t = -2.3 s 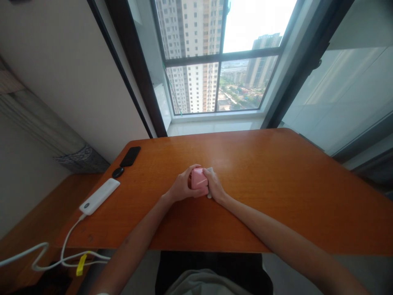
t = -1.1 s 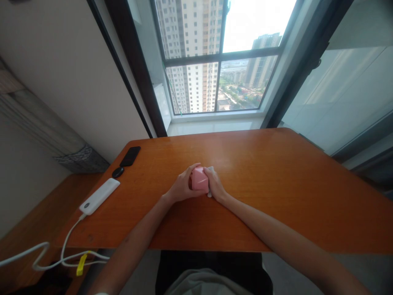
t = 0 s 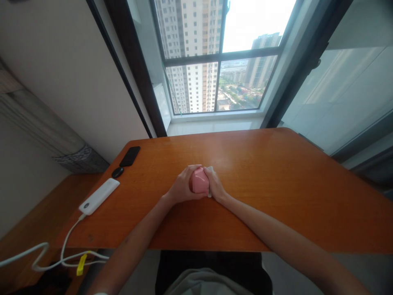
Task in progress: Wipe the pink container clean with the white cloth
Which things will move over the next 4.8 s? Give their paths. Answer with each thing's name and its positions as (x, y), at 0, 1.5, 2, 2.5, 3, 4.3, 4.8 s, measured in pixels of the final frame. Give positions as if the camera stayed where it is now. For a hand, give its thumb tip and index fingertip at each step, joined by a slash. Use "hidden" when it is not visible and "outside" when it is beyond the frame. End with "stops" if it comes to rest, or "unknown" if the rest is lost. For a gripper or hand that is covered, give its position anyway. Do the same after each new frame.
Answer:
left hand: (206, 194)/(201, 168) (203, 192)/(197, 165) (203, 199)/(201, 169) (203, 186)/(199, 168) (203, 199)/(201, 169) (204, 199)/(200, 169) (202, 191)/(197, 164)

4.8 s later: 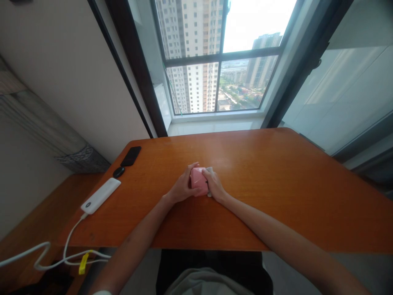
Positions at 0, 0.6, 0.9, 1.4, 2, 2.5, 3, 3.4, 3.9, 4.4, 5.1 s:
left hand: (203, 191)/(198, 164) (204, 194)/(199, 167) (203, 184)/(199, 169) (202, 201)/(201, 169) (202, 187)/(199, 169) (203, 201)/(201, 168) (202, 187)/(199, 169) (202, 204)/(202, 170) (205, 192)/(200, 169) (202, 204)/(200, 168) (203, 190)/(199, 168)

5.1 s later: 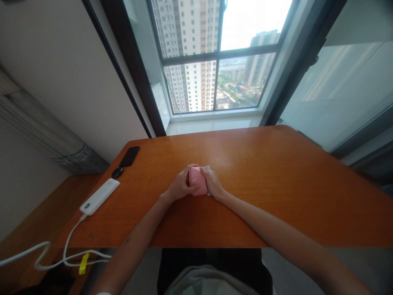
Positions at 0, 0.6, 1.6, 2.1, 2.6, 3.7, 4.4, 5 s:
left hand: (202, 188)/(198, 167) (201, 203)/(199, 167) (200, 196)/(197, 165) (201, 198)/(200, 169) (202, 198)/(200, 168) (204, 197)/(201, 167) (200, 186)/(198, 167) (201, 188)/(196, 164)

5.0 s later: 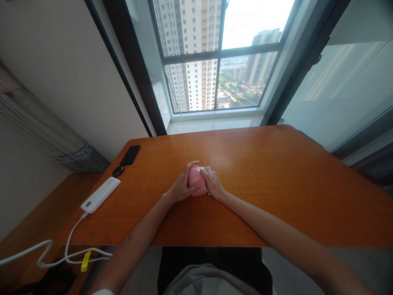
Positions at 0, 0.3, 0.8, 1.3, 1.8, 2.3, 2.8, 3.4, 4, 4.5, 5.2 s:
left hand: (201, 187)/(197, 163) (203, 192)/(200, 167) (202, 203)/(201, 167) (198, 199)/(198, 167) (196, 197)/(196, 167) (197, 196)/(195, 167) (198, 196)/(194, 165) (197, 191)/(195, 167) (198, 201)/(195, 163) stops

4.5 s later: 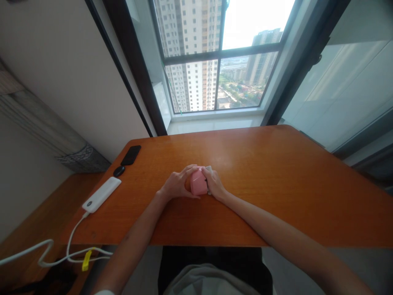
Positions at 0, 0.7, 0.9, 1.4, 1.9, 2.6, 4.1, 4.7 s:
left hand: (199, 200)/(198, 168) (200, 198)/(197, 167) (199, 194)/(196, 166) (199, 190)/(196, 165) (200, 193)/(198, 166) (202, 195)/(197, 161) (202, 186)/(196, 161) (202, 197)/(199, 165)

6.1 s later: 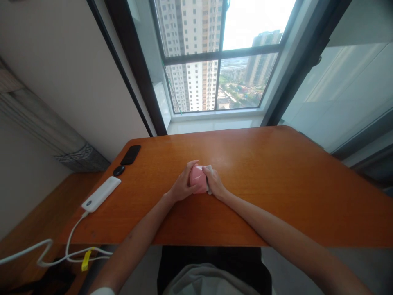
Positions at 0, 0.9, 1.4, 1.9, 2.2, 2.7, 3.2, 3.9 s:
left hand: (202, 186)/(197, 162) (205, 197)/(202, 167) (203, 181)/(199, 166) (200, 182)/(198, 164) (201, 200)/(200, 166) (204, 195)/(201, 167) (202, 180)/(200, 169) (204, 194)/(200, 164)
right hand: (203, 166)/(205, 178) (204, 165)/(203, 176) (203, 166)/(204, 178) (201, 167)/(205, 180) (202, 166)/(203, 178) (203, 166)/(204, 179) (198, 174)/(202, 181) (199, 171)/(205, 180)

